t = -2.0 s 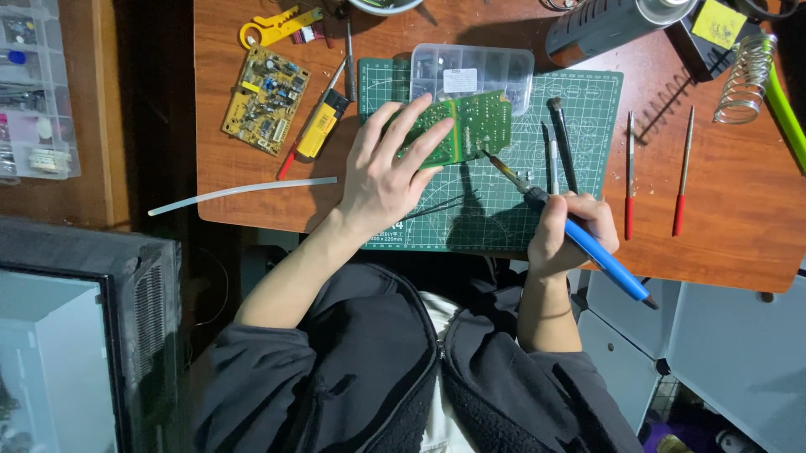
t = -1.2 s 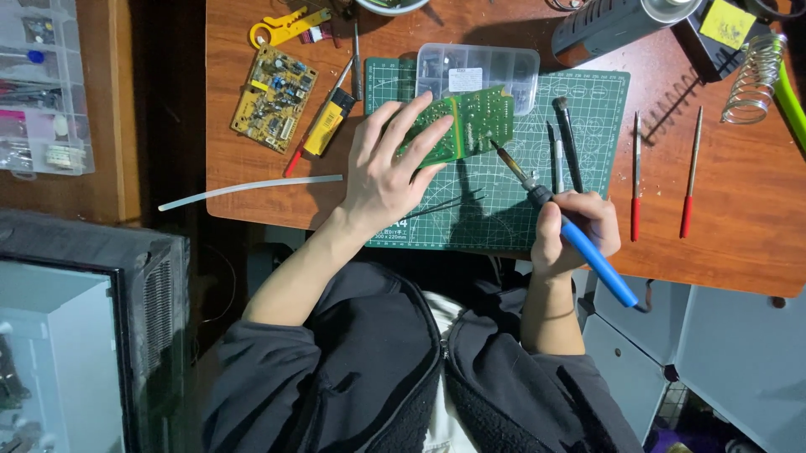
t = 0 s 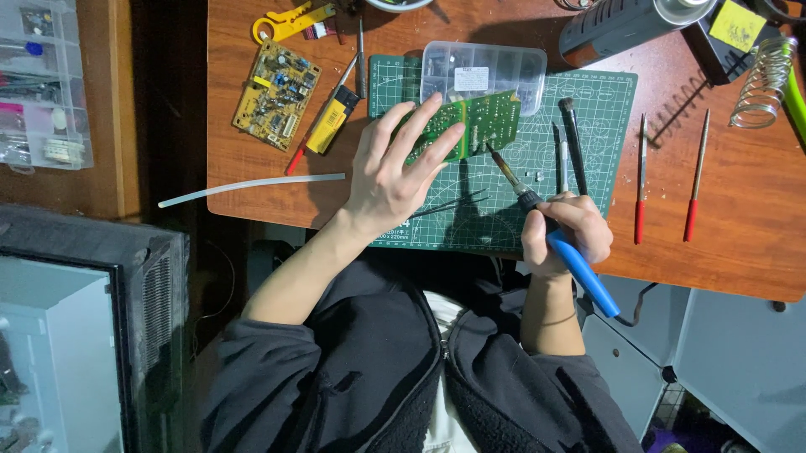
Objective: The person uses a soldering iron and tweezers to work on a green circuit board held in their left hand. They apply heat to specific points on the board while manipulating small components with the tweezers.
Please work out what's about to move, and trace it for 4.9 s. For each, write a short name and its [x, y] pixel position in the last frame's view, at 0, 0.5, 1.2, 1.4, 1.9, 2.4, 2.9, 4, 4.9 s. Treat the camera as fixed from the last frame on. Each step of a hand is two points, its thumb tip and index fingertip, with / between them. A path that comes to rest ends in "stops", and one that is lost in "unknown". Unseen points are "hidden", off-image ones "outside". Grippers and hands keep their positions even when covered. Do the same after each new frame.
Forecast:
blue-handled soldering iron: [552, 230] [565, 231] [571, 235] [567, 230] [556, 235] [546, 238] stops
right hand: [534, 210]/[539, 208] [556, 205]/[560, 207] [563, 207]/[565, 216] [559, 204]/[562, 213] [542, 215]/[548, 215] [530, 212]/[538, 212] [529, 215]/[535, 216] stops

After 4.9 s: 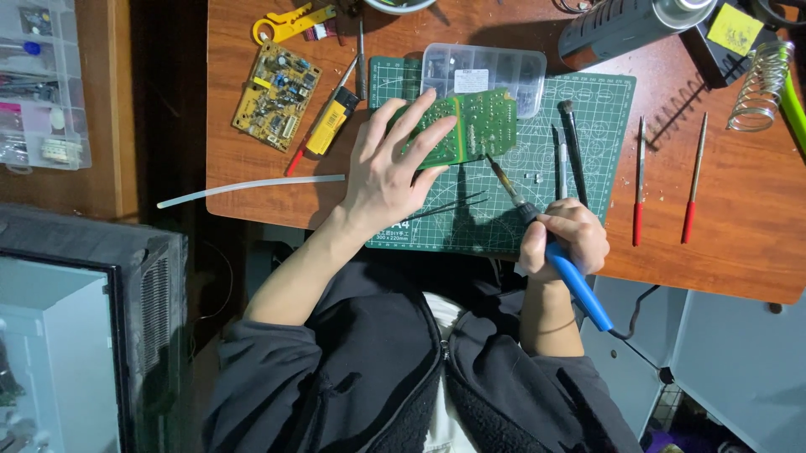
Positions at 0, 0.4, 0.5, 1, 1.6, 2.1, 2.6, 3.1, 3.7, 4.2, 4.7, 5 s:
right hand: [532, 220]/[534, 221] [538, 217]/[541, 218] [539, 217]/[543, 217] [551, 213]/[554, 220] [547, 211]/[552, 215] [544, 210]/[550, 211] [543, 208]/[548, 209] [546, 210]/[551, 213] [547, 214]/[550, 215] stops

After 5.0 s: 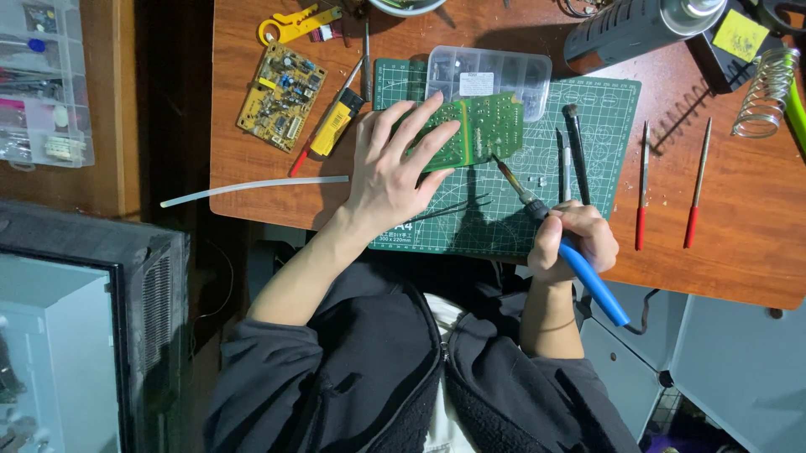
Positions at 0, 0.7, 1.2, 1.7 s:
right hand: [553, 216]/[554, 223] [545, 222]/[547, 224] stops

